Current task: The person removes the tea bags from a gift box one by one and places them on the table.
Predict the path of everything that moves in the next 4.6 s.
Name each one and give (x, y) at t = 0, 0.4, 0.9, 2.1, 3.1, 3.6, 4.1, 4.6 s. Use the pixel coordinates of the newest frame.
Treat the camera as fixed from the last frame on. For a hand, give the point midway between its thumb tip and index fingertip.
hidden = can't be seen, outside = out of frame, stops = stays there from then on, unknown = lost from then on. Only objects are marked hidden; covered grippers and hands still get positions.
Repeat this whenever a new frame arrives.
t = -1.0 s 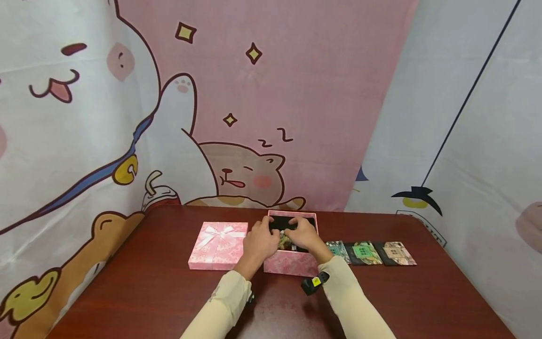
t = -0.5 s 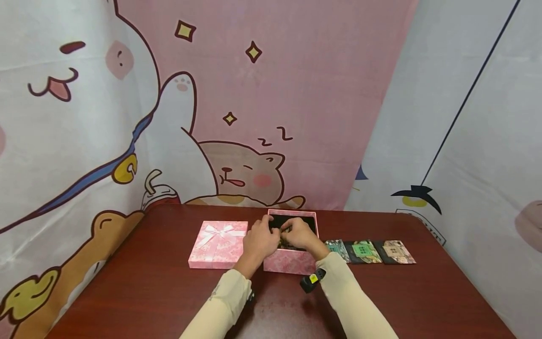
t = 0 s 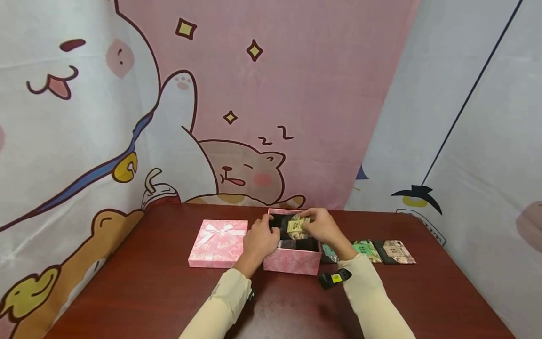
yellow-label tea bag: (296, 227) (320, 227) (339, 237) (345, 276) stops
right hand: (308, 223) (333, 221) (355, 231) (354, 268) (343, 239) (311, 219) (295, 223) (293, 225)

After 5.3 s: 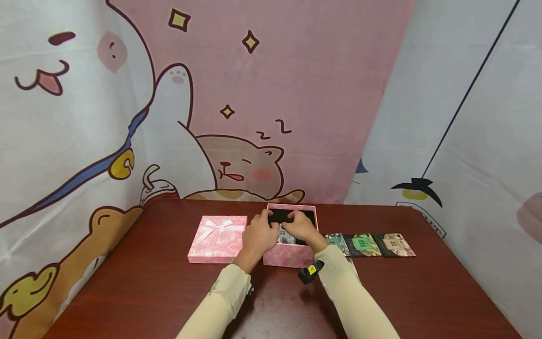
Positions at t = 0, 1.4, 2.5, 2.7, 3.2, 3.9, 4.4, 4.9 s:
white-label tea bag: (287, 236) (285, 222) (339, 233) (355, 243) (376, 264) (381, 273) (376, 275) (376, 275)
right hand: (292, 221) (297, 220) (358, 229) (371, 239) (392, 260) (396, 269) (402, 267) (382, 248)

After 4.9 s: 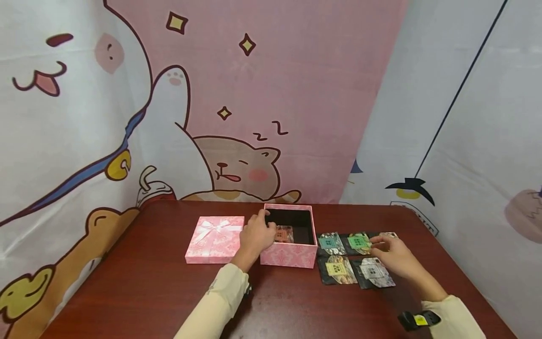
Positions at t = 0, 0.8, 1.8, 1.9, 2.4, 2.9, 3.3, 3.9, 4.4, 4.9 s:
orange-red-label tea bag: (284, 234) (284, 234) (284, 234) (284, 234) (284, 234) (282, 235) (282, 234) (282, 226) (291, 221) (313, 222)
right hand: (377, 246) (332, 219) (290, 214) (290, 216) (290, 220) (289, 221) (283, 227) (288, 225) (302, 217) (330, 218)

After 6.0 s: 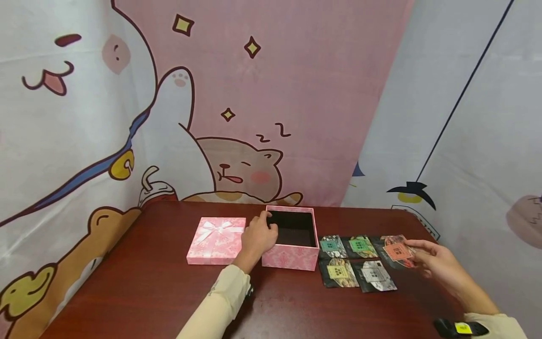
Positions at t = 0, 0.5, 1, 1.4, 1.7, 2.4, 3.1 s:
orange-red-label tea bag: (395, 251) (405, 267) (408, 274) (408, 276) (409, 276) (407, 282) (407, 282)
right hand: (413, 249) (422, 263) (428, 270) (429, 269) (430, 270) (421, 257) (367, 238)

